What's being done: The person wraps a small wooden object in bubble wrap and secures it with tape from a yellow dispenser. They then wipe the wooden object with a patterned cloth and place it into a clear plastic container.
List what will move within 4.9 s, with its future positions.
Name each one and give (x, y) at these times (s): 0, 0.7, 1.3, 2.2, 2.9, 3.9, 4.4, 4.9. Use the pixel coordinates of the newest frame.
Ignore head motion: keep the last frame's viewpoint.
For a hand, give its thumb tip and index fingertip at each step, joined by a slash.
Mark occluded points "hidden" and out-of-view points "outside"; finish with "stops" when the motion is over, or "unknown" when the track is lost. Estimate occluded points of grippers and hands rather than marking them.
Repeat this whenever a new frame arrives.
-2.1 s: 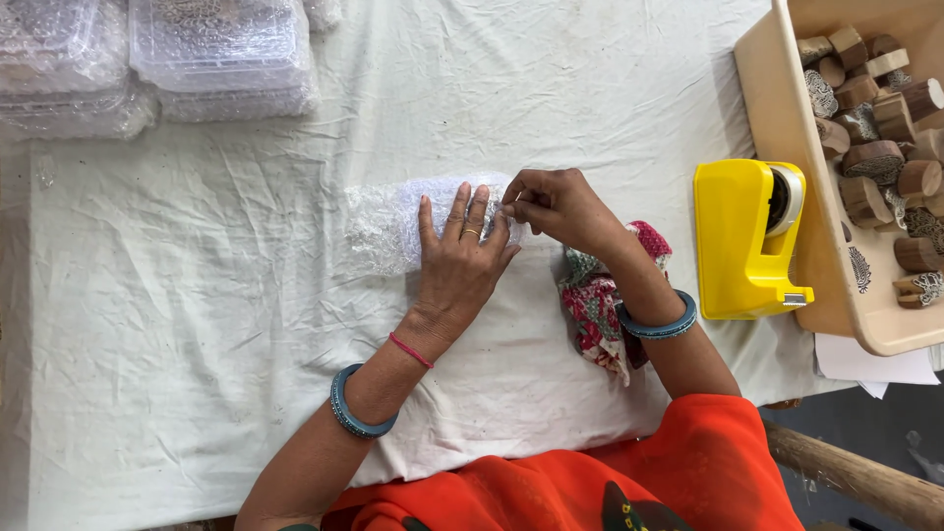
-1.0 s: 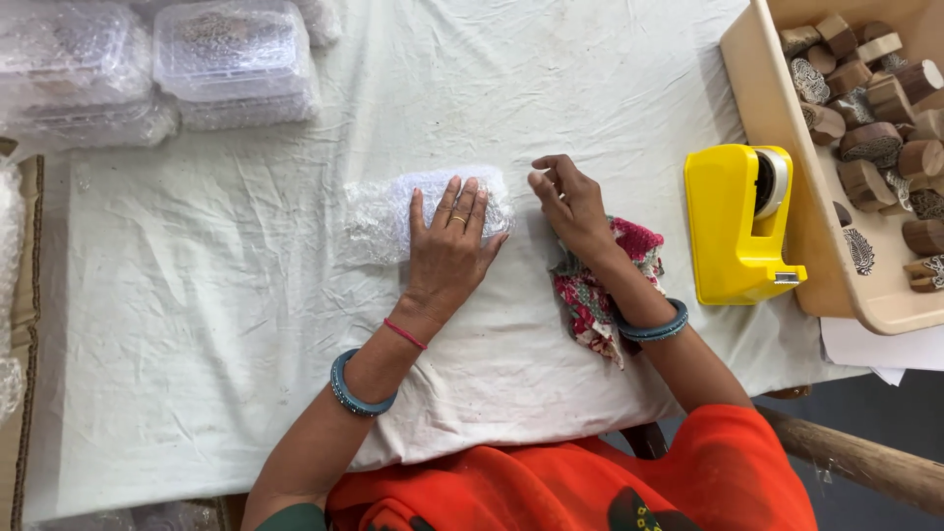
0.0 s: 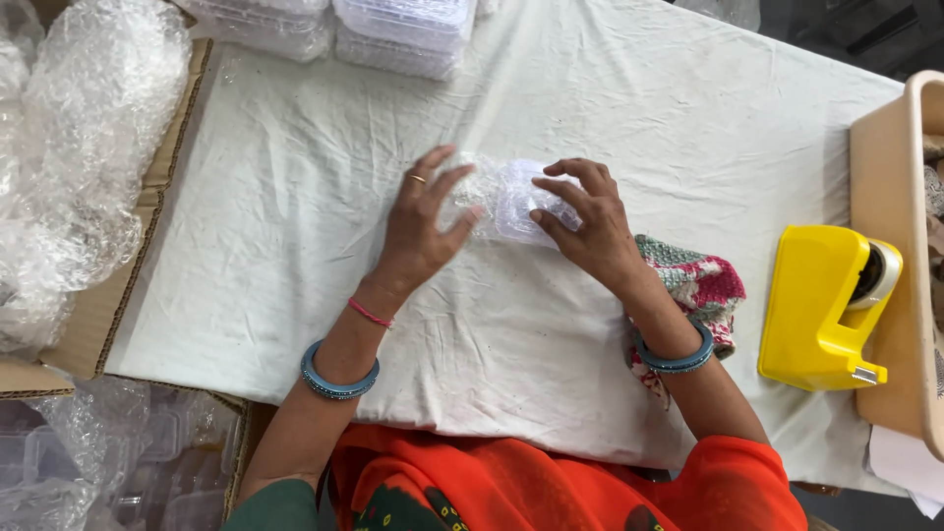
bubble-wrapped clear plastic container: (534, 202) (548, 198) (556, 202) (559, 202) (555, 198) (559, 206) stops
left hand: (480, 212)/(471, 167) (497, 216)/(493, 182) (478, 179)/(475, 153) (488, 170)/(482, 166) (482, 181)/(498, 162) (501, 177)/(504, 173) (501, 147)/(496, 138) (503, 226)/(505, 183)
right hand: (532, 216)/(535, 184) (497, 245)/(508, 190) (504, 235)/(509, 225) (507, 223)/(511, 178) (498, 217)/(509, 182) (511, 229)/(512, 198) (515, 213)/(520, 181) (526, 205)/(523, 187)

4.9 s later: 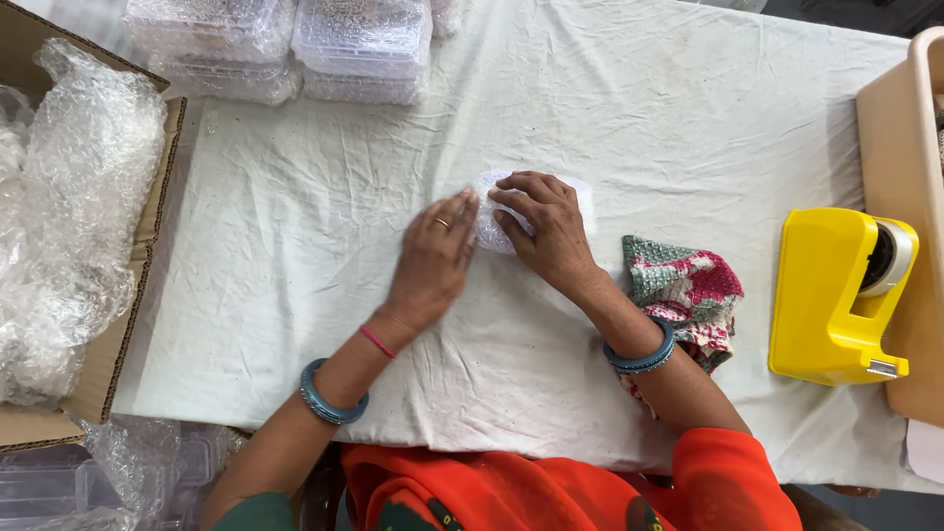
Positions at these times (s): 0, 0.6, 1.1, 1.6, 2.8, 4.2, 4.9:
bubble-wrapped clear plastic container: (533, 212) (533, 212) (543, 206) (552, 213) (566, 225) (540, 214) (538, 220)
left hand: (476, 236)/(475, 194) (504, 254)/(493, 187) (509, 252)/(503, 185) (513, 234)/(518, 191) (552, 267)/(530, 220) (519, 251)/(507, 220) (520, 248)/(509, 225)
right hand: (497, 213)/(492, 196) (545, 198)/(534, 173) (520, 240)/(520, 213) (663, 226)/(676, 205) (902, 354)/(892, 353) (890, 412)/(881, 419) (496, 198)/(511, 199)

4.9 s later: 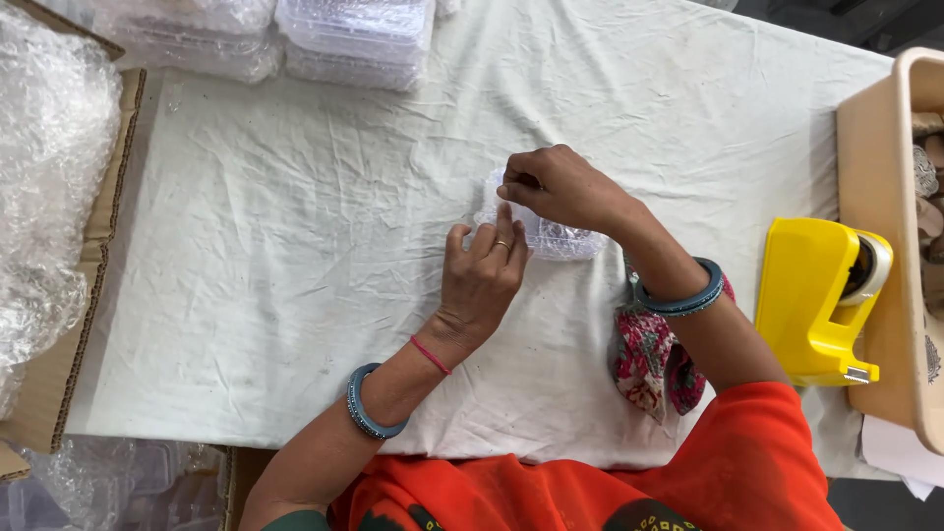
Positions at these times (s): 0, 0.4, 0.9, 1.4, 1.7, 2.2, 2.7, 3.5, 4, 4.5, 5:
left hand: (523, 245)/(513, 221) (525, 242)/(518, 221) (525, 240)/(517, 221) (516, 236)/(518, 222) (520, 236)/(515, 224) (522, 233)/(517, 223) (524, 235)/(513, 236) (511, 237)/(514, 231) (507, 236)/(513, 228) (521, 239)/(521, 225) (544, 244)/(545, 195)
right hand: (501, 191)/(515, 192) (504, 193)/(519, 190) (525, 194)/(511, 171) (525, 184)/(500, 163) (545, 195)/(510, 174) (546, 210)/(515, 183) (552, 212)/(518, 185) (545, 207)/(526, 193) (506, 183)/(522, 123) (562, 165)/(581, 114) (578, 221)/(580, 181)

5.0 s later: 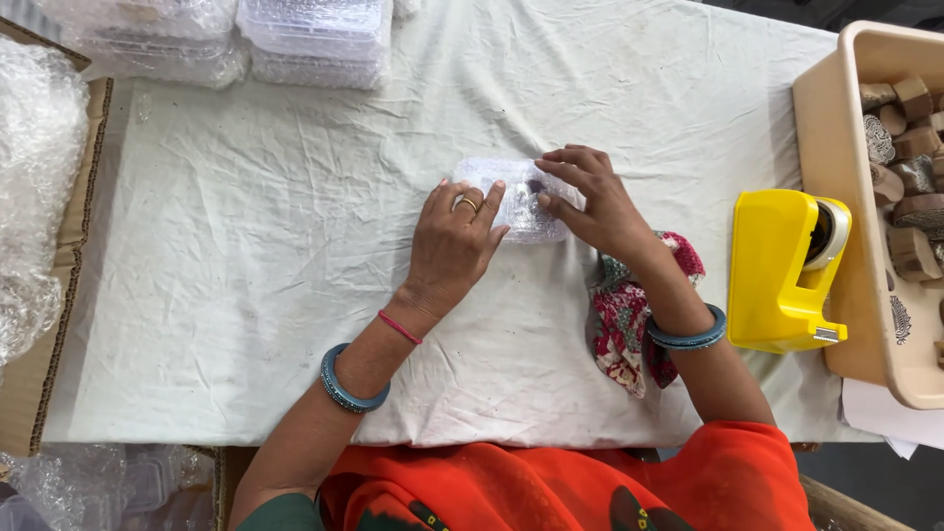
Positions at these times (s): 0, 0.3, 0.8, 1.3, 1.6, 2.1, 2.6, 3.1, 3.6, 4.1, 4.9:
right hand: (537, 206)/(536, 167) (537, 189)/(534, 177) (547, 183)/(545, 174) (538, 185)/(536, 179) (537, 210)/(538, 204) (548, 184)/(546, 181) (535, 182)/(556, 173) (564, 211)/(566, 193) (536, 206)/(533, 197) (561, 204)/(565, 199) (545, 202)/(549, 195)

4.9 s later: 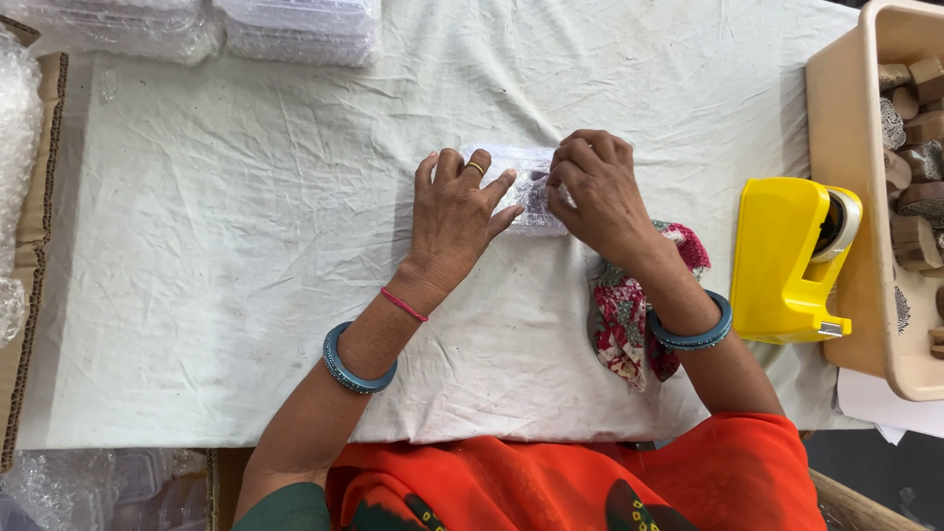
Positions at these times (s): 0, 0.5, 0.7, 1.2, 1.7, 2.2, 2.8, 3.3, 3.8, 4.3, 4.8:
bubble-wrapped clear plastic container: (516, 190) (515, 192) (516, 193) (517, 189) (529, 195) (541, 200) (538, 197) (539, 198) (535, 197) (520, 200) (514, 200)
left hand: (518, 211)/(511, 172) (517, 213)/(510, 175) (517, 214)/(510, 176) (517, 214)/(510, 174) (520, 217)/(515, 183) (529, 216)/(529, 187) (530, 214)/(528, 187) (528, 214)/(524, 191) (526, 214)/(518, 186) stops
right hand: (549, 191)/(554, 183) (547, 198)/(551, 188) (551, 210)/(556, 192) (551, 196)/(557, 188) (589, 186)/(592, 174) (884, 313)/(883, 307) (898, 336)/(896, 342) (837, 357)/(827, 367) (769, 315)/(772, 316) (587, 224)/(566, 210) (550, 216)/(523, 183)

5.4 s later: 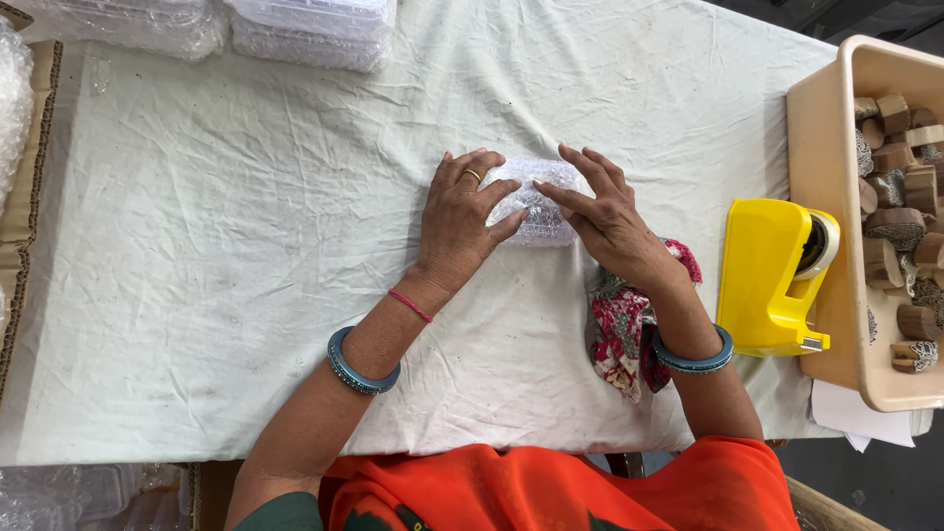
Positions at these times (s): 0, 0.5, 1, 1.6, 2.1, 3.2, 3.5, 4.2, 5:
left hand: (524, 217)/(517, 185) (528, 221)/(522, 170) (526, 220)/(508, 202) (522, 215)/(508, 198) (520, 212)/(506, 197) (470, 208)/(468, 190) (467, 205)/(468, 180) (475, 237)/(476, 219) (467, 233)/(471, 216)
right hand: (565, 215)/(534, 190) (572, 204)/(531, 187) (578, 186)/(533, 183) (599, 104)/(599, 81) (540, 142)/(557, 93) (599, 239)/(598, 208) (636, 265)/(638, 237) (900, 331)/(901, 321) (865, 338)/(859, 343)

